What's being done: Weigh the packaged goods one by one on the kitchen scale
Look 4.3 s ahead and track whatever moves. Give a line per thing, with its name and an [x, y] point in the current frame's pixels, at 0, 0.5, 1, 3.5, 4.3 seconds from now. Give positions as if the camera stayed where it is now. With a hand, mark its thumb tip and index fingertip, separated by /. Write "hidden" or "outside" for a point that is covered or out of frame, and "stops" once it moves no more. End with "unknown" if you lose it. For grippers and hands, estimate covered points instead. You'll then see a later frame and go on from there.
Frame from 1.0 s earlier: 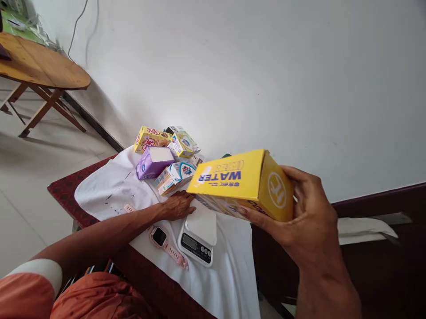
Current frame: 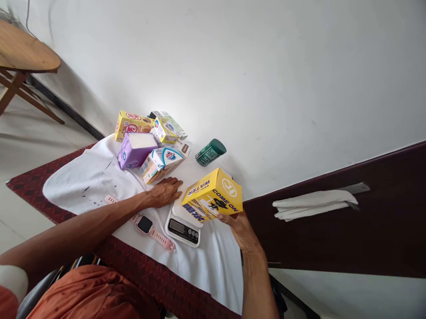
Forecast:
yellow WATER box: [212, 197] [225, 192] [238, 164] [226, 163] [226, 163]
orange and white carton: [150, 170] [150, 170] [150, 170] [196, 184] [191, 200]
blue and white soap box: [167, 158] [167, 158] [167, 158] [229, 188] [213, 200]
right hand: [218, 210]/[224, 188] [213, 204]/[219, 192] [222, 167]/[235, 174] [202, 187]/[229, 176] [197, 203]/[217, 188]

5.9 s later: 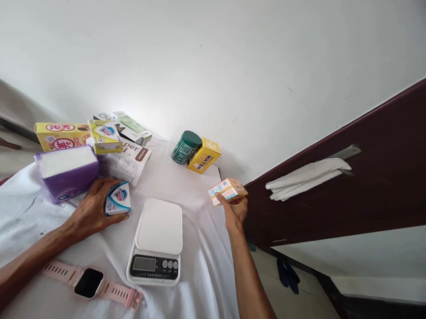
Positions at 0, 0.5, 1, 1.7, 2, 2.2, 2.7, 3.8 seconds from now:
orange and white carton: [227, 191] [222, 168] [214, 172] stops
blue and white soap box: [118, 198] [120, 200] [120, 200] [120, 220] [153, 232] [154, 230] [156, 223] [202, 140]
left hand: [124, 210]/[121, 182] [122, 209]/[123, 181] [122, 213]/[121, 181] [131, 235]/[116, 191] [132, 240]/[135, 197] [129, 228]/[134, 201] [123, 227]/[135, 215] [126, 225]/[135, 219]
right hand: [218, 193]/[233, 192] [220, 167]/[224, 170] [209, 176]/[222, 175] [113, 212]/[128, 193] [147, 223]/[159, 202] [149, 221]/[156, 208] [145, 231]/[166, 203] [198, 142]/[208, 140]

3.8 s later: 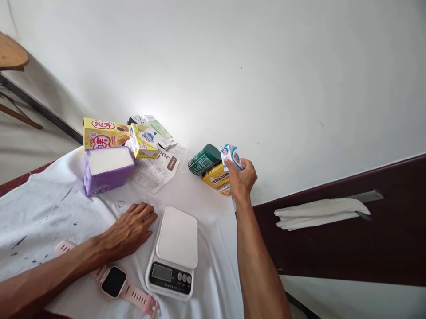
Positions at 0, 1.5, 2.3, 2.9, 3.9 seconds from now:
blue and white soap box: [231, 158] [217, 151] stops
purple tissue pack: [109, 169] [98, 173] [180, 225] [181, 245] [203, 219]
left hand: [147, 229]/[156, 224] [152, 231]/[160, 220] [149, 234]/[154, 226] [142, 252]/[153, 237] [121, 279]/[119, 283]
right hand: [227, 159]/[235, 159] [113, 172]/[100, 154] [172, 237]/[195, 197] [183, 265]/[215, 217] [201, 229]/[214, 211]

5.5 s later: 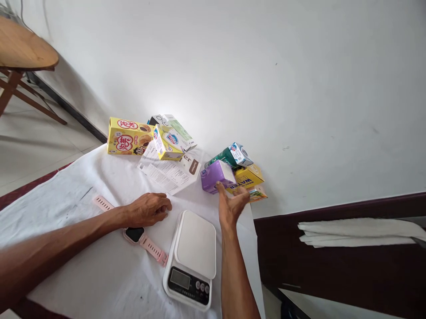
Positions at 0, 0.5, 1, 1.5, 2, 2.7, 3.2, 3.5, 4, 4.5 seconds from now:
yellow soap box: [168, 143] [167, 137] [217, 192] [188, 244] [188, 246] [227, 233] [252, 243] [265, 251] [268, 250] [249, 231]
right hand: [218, 180]/[236, 181] [151, 141]/[171, 140] [203, 199]/[231, 177] [181, 254]/[196, 231] [184, 262]/[198, 238] [222, 247]/[237, 234] [244, 252]/[260, 247] [257, 258]/[273, 254] [260, 257]/[277, 255] [244, 233]/[255, 231]

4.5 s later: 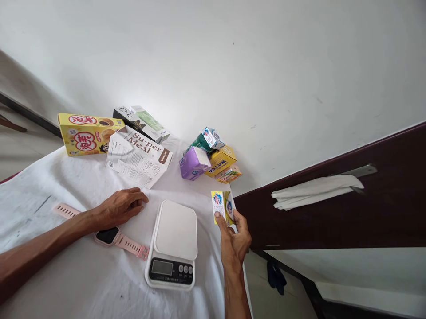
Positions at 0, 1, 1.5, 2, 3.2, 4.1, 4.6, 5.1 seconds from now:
yellow soap box: [223, 208] [206, 153] stops
white Super Meal box: [138, 158] [138, 158] [138, 158] [128, 157] [218, 206] [191, 219] [212, 231] [217, 234]
right hand: [217, 211]/[229, 208] [202, 156]/[211, 156] [189, 155]/[205, 144] [85, 158]/[103, 134] [208, 211]/[229, 183] [186, 221]/[200, 193] [220, 257]/[242, 222] [225, 257]/[249, 226]

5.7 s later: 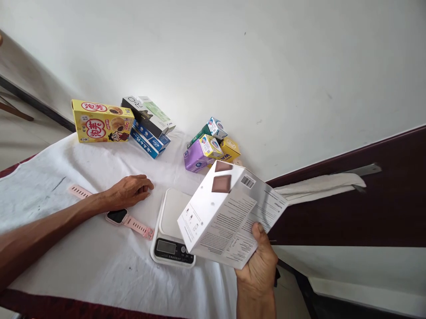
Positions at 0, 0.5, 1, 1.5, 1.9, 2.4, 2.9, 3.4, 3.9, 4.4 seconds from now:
white Super Meal box: [230, 215] [225, 216] [243, 201] [241, 183] [237, 177] [237, 176] [242, 188] [230, 168] [228, 166] [225, 167]
right hand: [256, 219]/[241, 199] [251, 221]/[241, 207] [252, 204]/[254, 197] [245, 189]/[249, 187] [240, 184]/[247, 178] [242, 185]/[246, 178] [239, 202]/[246, 192] [225, 179]/[235, 172] [222, 178]/[228, 176] [199, 193]/[202, 187]

